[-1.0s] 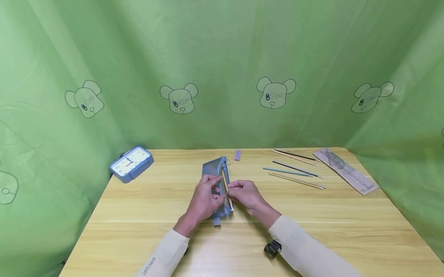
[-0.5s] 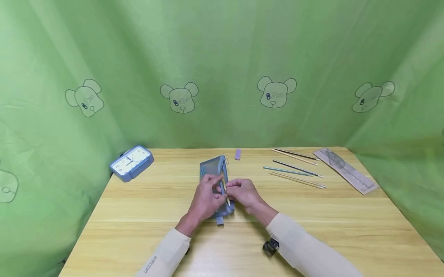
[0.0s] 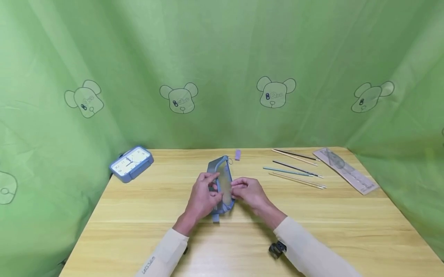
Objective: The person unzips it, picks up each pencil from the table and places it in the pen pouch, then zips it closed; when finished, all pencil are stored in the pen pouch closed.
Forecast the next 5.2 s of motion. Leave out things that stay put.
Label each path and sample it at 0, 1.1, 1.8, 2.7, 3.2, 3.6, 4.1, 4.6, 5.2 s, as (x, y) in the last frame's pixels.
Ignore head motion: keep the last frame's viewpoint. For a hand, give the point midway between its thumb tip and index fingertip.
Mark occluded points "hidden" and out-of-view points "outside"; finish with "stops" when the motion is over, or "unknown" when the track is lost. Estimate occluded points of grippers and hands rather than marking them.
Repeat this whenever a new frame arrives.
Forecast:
yellow pencil: (296, 181) (292, 181) (291, 185) (282, 200) (280, 202) (279, 203) (261, 195) (238, 194) (232, 192)
right hand: (242, 187) (303, 181) (301, 186) (291, 200) (290, 203) (288, 202) (271, 193) (248, 193) (242, 187)

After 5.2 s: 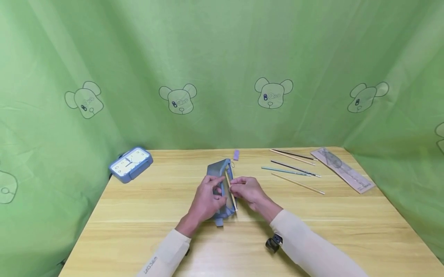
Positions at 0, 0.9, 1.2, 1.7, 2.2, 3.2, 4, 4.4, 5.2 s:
yellow pencil: (298, 184) (298, 184) (298, 184) (298, 184) (299, 184) (298, 193) (289, 196) (285, 192) (250, 194)
right hand: (241, 186) (236, 186) (239, 184) (271, 185) (310, 183) (309, 193) (300, 199) (295, 192) (261, 197)

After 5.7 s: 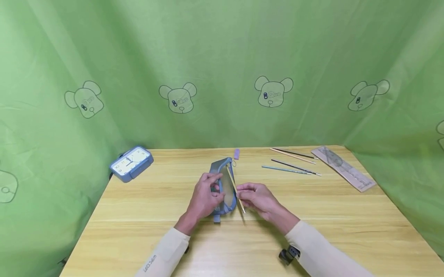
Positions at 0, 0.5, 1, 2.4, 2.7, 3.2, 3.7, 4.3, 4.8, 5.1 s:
yellow pencil: (236, 190) (231, 190) (227, 192) hidden hidden hidden hidden hidden hidden hidden
light blue pencil: (287, 170) (287, 170) (287, 170) (287, 170) (287, 171) (285, 172) (285, 171) (284, 183) (278, 189) (274, 187)
right hand: (247, 191) (241, 187) (241, 187) (309, 174) (304, 173) (299, 174) (298, 175) (294, 183) (287, 190) (285, 188)

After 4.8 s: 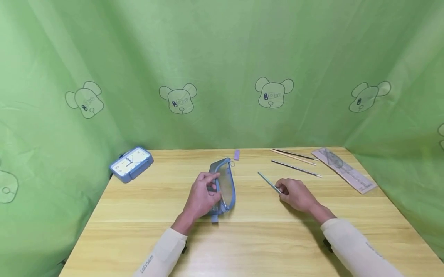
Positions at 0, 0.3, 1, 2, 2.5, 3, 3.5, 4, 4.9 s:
light blue pencil: (277, 190) (274, 188) (251, 190) (232, 187) (227, 192) hidden hidden hidden hidden
dark blue pencil: (296, 168) (296, 168) (296, 168) (296, 168) (296, 168) (296, 168) (294, 168) (296, 174) (278, 189)
right hand: (288, 191) (285, 190) (263, 191) (242, 186) (242, 186) (275, 181) (305, 171) (306, 173) (288, 188)

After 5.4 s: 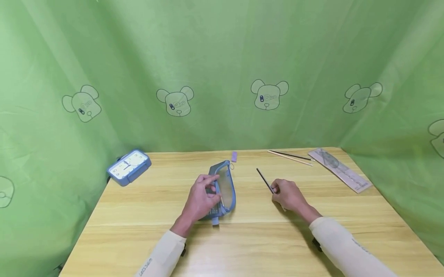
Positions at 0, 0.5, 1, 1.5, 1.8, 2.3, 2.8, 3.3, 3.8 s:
dark blue pencil: (271, 189) (265, 185) (244, 193) (231, 191) (226, 190) hidden hidden hidden hidden
right hand: (283, 193) (276, 188) (256, 194) (241, 190) (238, 189) (258, 182) (295, 164) (297, 163) (299, 163)

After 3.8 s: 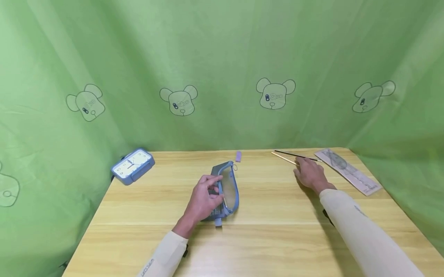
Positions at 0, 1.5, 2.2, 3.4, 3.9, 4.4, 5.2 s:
orange pencil: (293, 162) (274, 190) (252, 191) (226, 190) hidden hidden hidden
right hand: (305, 164) (285, 190) (265, 191) (237, 189) (265, 182) (304, 165) (311, 161)

